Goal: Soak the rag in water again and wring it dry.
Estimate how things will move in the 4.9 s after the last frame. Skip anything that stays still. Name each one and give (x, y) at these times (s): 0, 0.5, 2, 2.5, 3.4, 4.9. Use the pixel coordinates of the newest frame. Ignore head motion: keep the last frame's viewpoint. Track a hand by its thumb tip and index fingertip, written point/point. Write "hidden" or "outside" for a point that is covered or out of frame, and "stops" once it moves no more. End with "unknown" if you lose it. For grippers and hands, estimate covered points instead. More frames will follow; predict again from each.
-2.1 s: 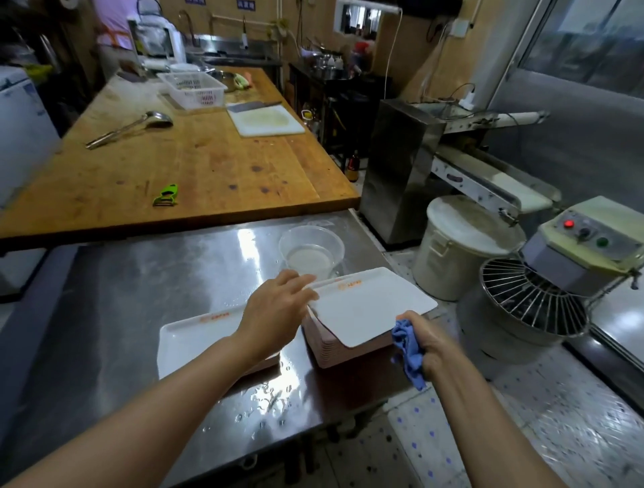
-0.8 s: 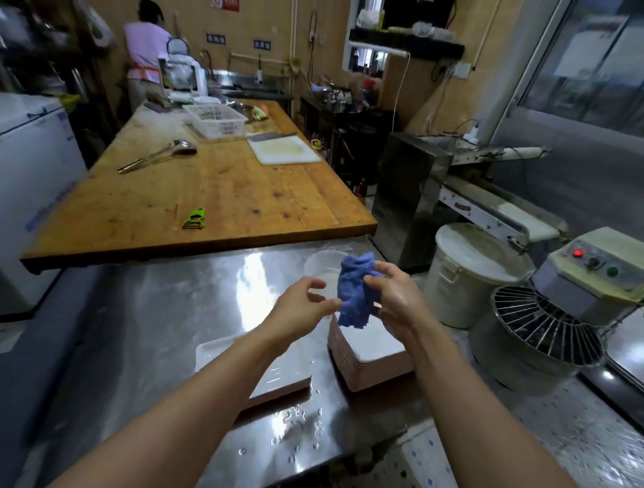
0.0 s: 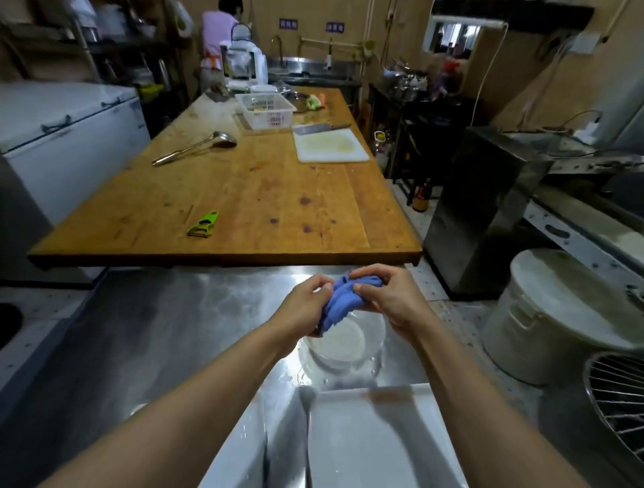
blue rag: (342, 299) (346, 290) (338, 309) (347, 297) (349, 298) (352, 308)
left hand: (332, 282)/(339, 290) (341, 280)/(346, 296) (337, 298)/(332, 312) (338, 298)/(336, 301) (348, 278)/(342, 301) (346, 302)/(341, 291)
right hand: (353, 288)/(348, 278) (353, 288)/(355, 280) (341, 287)/(342, 306) (354, 290)/(348, 300) (353, 274)/(347, 299) (341, 286)/(342, 314)

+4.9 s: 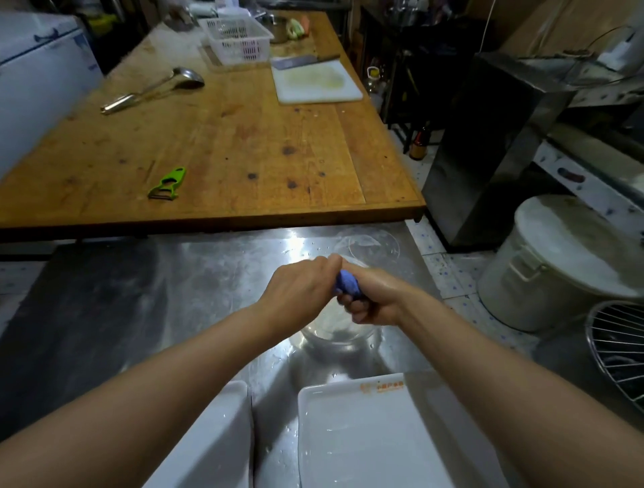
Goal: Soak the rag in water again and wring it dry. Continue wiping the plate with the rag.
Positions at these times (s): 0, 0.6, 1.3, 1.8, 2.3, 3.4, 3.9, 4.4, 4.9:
blue rag: (347, 283) (331, 283) (329, 278) (330, 275) (340, 257) (317, 284) (223, 344) (161, 448) (173, 465)
white rectangular plate with red underside: (211, 443) (211, 443) (211, 443) (211, 443) (211, 443) (211, 443) (211, 443) (211, 443) (188, 431)
left hand: (339, 276)/(333, 262) (330, 271)/(330, 292) (336, 272)/(330, 286) (337, 269)/(330, 283) (343, 258)/(329, 267) (304, 300)/(298, 262) (169, 293)/(154, 323) (132, 420)/(140, 433) (83, 467)/(80, 431)
right hand: (333, 256)/(335, 291) (335, 246)/(335, 263) (332, 243)/(338, 265) (332, 238)/(339, 259) (344, 235)/(339, 251) (329, 263)/(319, 264) (253, 292)/(264, 282) (190, 418)/(175, 401) (195, 464)/(200, 427)

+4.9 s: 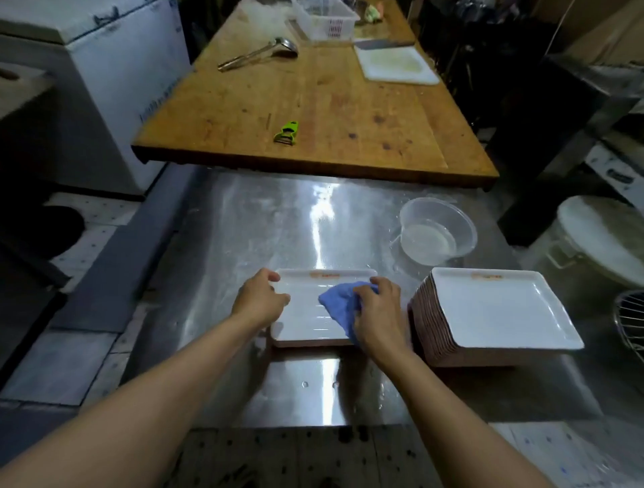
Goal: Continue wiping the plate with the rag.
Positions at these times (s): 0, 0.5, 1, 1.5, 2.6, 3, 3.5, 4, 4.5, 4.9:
blue rag: (343, 304) (349, 281) (280, 278) (334, 277) (285, 320) (349, 313) (296, 306) (362, 316) (388, 287) (416, 266)
white rectangular plate with red underside: (322, 305) (323, 310) (340, 307) (328, 307) (336, 304) (327, 308) (334, 304) (323, 304) (325, 300) (334, 284)
left hand: (287, 295)/(276, 277) (270, 316)/(277, 282) (279, 314)/(276, 286) (273, 315)/(281, 278) (275, 302)/(274, 287) (270, 304)/(272, 289) (272, 304)/(269, 289) (274, 305)/(264, 285) (322, 326)/(320, 327) (336, 289)/(331, 289)
right hand: (362, 302)/(358, 285) (355, 286)/(361, 273) (287, 284)/(289, 281) (335, 286)/(343, 275) (288, 336)/(285, 329) (366, 318)/(363, 312) (309, 318)/(300, 310) (377, 314)/(369, 300) (410, 293)/(402, 284) (437, 275)/(431, 257)

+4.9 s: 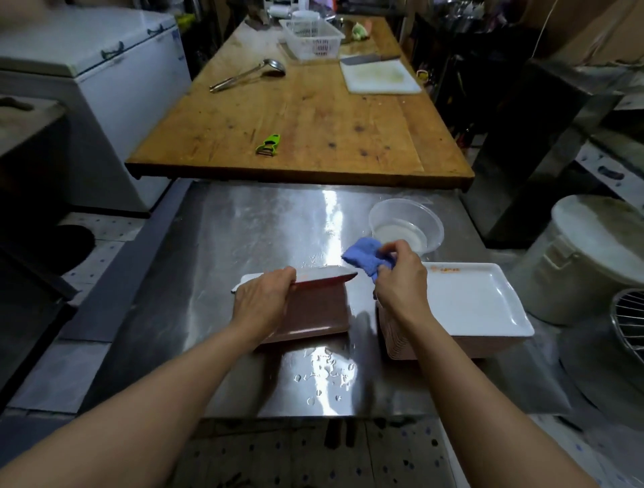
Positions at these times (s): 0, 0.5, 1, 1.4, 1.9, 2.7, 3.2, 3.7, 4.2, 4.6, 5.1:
blue rag: (366, 257) (338, 165) (286, 110) (342, 120) (322, 170) (415, 140) (392, 143) (330, 169) (263, 131) (382, 184) (484, 247)
white rectangular plate with red underside: (300, 280) (306, 229) (288, 208) (293, 185) (292, 151) (335, 164) (326, 156) (341, 165) (337, 185) (328, 191) (395, 197)
left hand: (292, 281)/(288, 282) (272, 205)/(274, 216) (243, 158)/(247, 170) (229, 154)/(240, 161) (240, 141)/(247, 138) (235, 112)/(265, 139) (250, 132)/(266, 136) (259, 129)/(288, 130) (244, 135)/(279, 144) (248, 147)/(274, 155) (353, 207)/(360, 192)
right hand: (385, 265)/(380, 248) (366, 188)/(351, 146) (291, 99)/(292, 87) (350, 105)/(351, 109) (322, 167)/(331, 149) (409, 142)/(414, 117) (396, 152)/(390, 123) (314, 197)/(315, 156) (263, 131)/(256, 95) (390, 181)/(394, 155) (504, 247)/(485, 234)

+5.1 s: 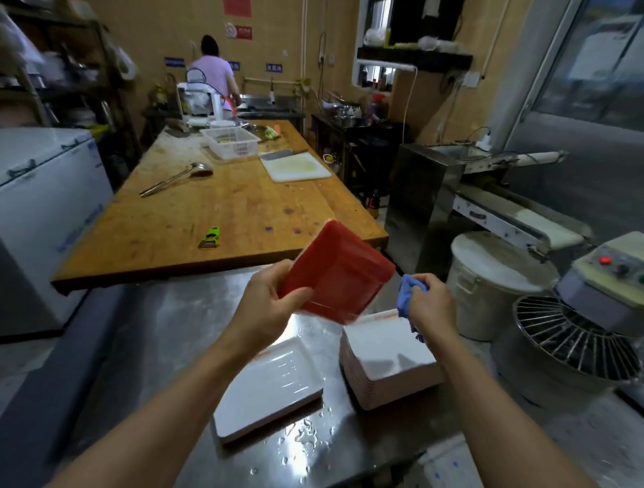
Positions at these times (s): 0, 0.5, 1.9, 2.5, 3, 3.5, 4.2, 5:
blue rag: (408, 296) (467, 366) (309, 350) (290, 357) (229, 374) (232, 416) (292, 369) (295, 395)
white rectangular plate with red underside: (337, 273) (414, 323) (406, 336) stops
white rectangular plate with red underside: (267, 386) (267, 386) (274, 382) (268, 390) (285, 383) (278, 380) (270, 388) (271, 389)
left hand: (312, 289)/(315, 278) (385, 331)/(384, 334) (232, 376)/(229, 350) (220, 409)/(212, 382) (225, 408)/(214, 378) (210, 410)/(223, 384) (216, 403)/(208, 382) (215, 403)/(209, 381)
right hand: (419, 293)/(405, 286) (446, 334)/(446, 346) (318, 345)/(316, 330) (296, 355)/(301, 349) (233, 380)/(226, 370) (238, 419)/(227, 417) (298, 374)/(296, 359) (304, 394)/(297, 386)

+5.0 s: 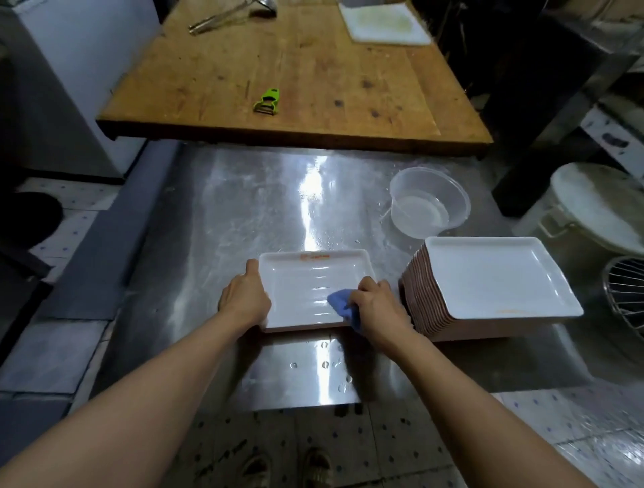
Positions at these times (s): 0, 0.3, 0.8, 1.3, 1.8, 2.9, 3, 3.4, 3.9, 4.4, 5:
blue rag: (345, 305) (370, 283) (396, 282) (410, 279) (452, 216) (472, 118) (467, 107) (424, 169) (533, 147) (491, 140) (409, 163)
white rectangular plate with red underside: (316, 289) (319, 288) (318, 289) (328, 282) (352, 238) (392, 194) (393, 182) (371, 108) (415, 125) (392, 147) (414, 146)
left hand: (259, 291)/(254, 267) (290, 291)/(279, 271) (301, 315)/(302, 321) (319, 305)/(317, 303) (319, 225)/(315, 236) (328, 171)/(347, 174) (330, 162)/(349, 162) (315, 114)/(321, 112) (291, 13)/(336, 56) (301, 77)/(319, 85) (322, 91)/(360, 103)
right hand: (356, 307)/(348, 296) (383, 294)/(377, 277) (417, 283)/(404, 268) (433, 276)/(421, 263) (477, 212)/(463, 193) (514, 87)/(481, 76) (514, 74)/(505, 49) (437, 151)/(468, 107) (526, 115)/(541, 76) (509, 127)/(491, 100) (401, 171)/(414, 114)

